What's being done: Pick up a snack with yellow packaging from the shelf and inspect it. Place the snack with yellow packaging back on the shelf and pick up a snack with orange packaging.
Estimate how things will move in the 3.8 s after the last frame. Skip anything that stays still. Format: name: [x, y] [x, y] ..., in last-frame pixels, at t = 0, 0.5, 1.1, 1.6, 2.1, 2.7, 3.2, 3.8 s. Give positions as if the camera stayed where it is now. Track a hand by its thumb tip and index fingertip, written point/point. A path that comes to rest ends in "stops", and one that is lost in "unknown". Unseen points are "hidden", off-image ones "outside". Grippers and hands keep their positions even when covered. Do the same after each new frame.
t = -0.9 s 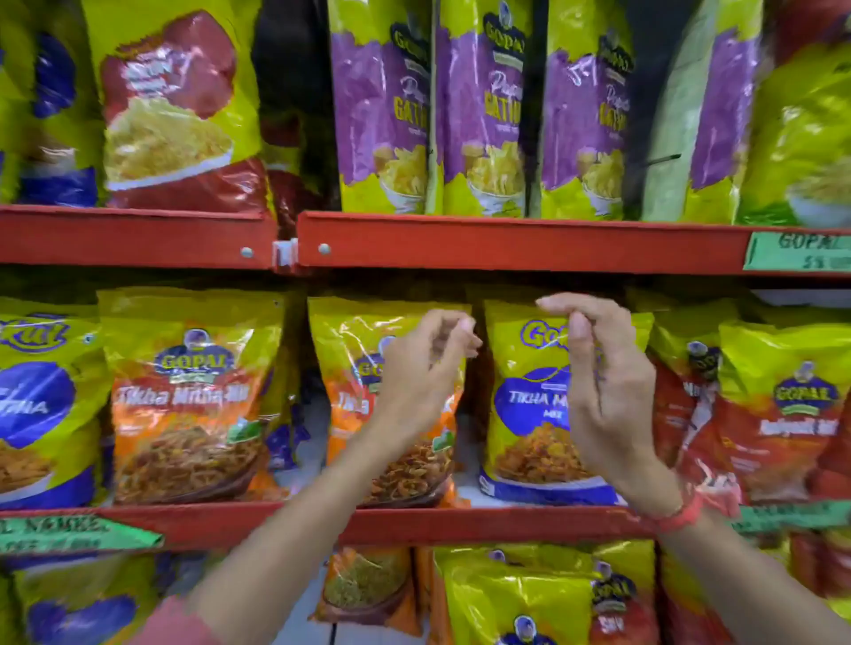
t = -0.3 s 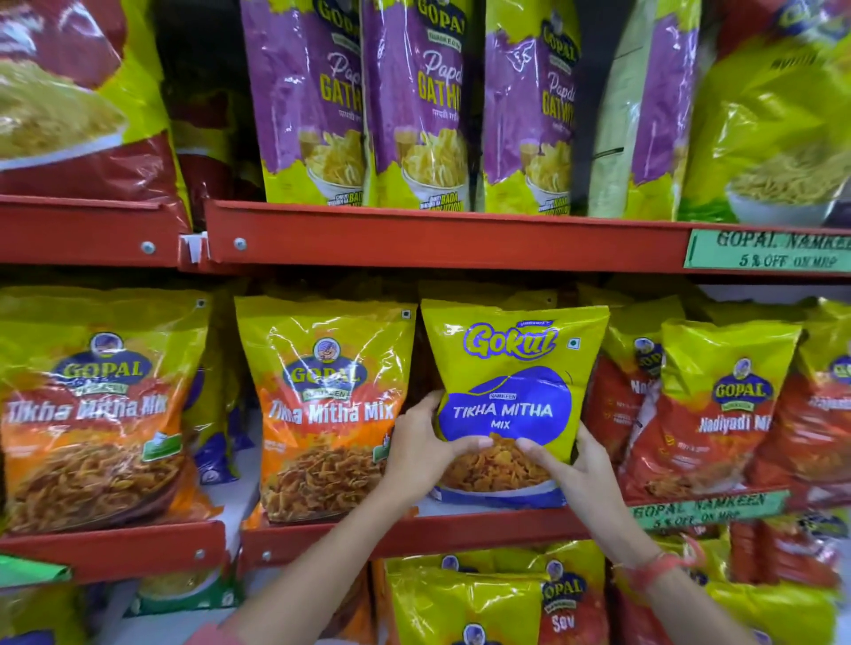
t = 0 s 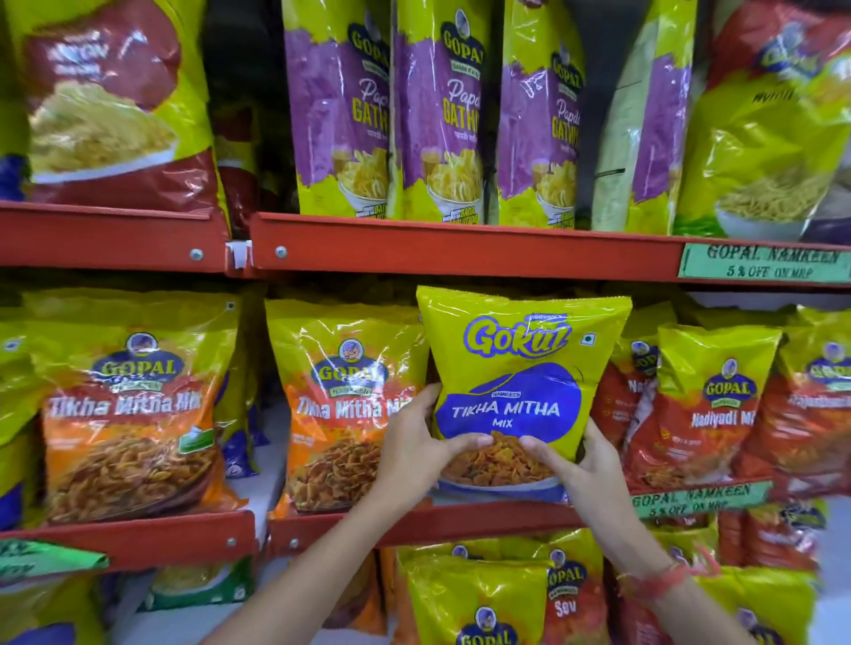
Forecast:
yellow and blue Gokul Tikha Mitha Mix snack packet: [512, 395] [339, 584] outside outside outside outside outside hidden
orange and yellow Gopal Tikha Mitha Mix snack packet: [133, 404] [133, 404] [133, 404] [133, 404] [133, 404] [137, 392] [200, 400] [527, 389]
left hand: [493, 443]/[468, 397] outside/[293, 580] outside outside [48, 468]/[48, 454] [63, 500]/[56, 427] [115, 533]/[113, 441] [498, 472]/[464, 412]
right hand: [526, 445]/[537, 407] outside/[391, 595] outside outside [168, 470]/[230, 417] [130, 492]/[186, 439] [193, 522]/[248, 457] [548, 486]/[549, 444]

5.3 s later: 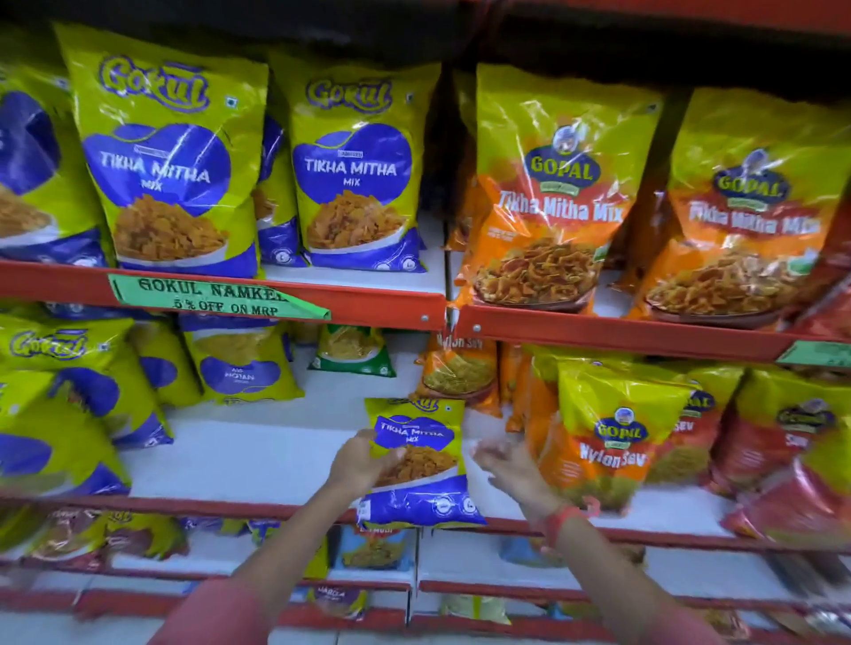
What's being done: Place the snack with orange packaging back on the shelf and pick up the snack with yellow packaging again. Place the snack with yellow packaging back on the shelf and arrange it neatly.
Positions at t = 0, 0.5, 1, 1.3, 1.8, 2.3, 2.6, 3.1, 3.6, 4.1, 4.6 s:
yellow and blue Gokul Tikha Mitha Mix snack packet: [416, 460] [417, 453] [403, 424] [372, 286] [339, 165] [340, 185] [330, 171] [341, 183] stops
left hand: [403, 452]/[379, 438] [402, 488]/[391, 477] [373, 507]/[359, 454] [336, 391]/[316, 326] [320, 249]/[301, 194] [251, 69]/[246, 77] [246, 80]/[224, 36] [326, 165]/[299, 105] [538, 156]/[538, 128] [717, 123]/[675, 106] [725, 99]/[726, 104]
right hand: [470, 455]/[472, 452] [442, 488]/[443, 480] [437, 507]/[445, 455] [412, 393]/[427, 329] [378, 258]/[392, 207] [424, 96]/[434, 88] [392, 103]/[432, 59] [341, 174]/[371, 124] [612, 195]/[627, 125] [844, 158]/outside outside

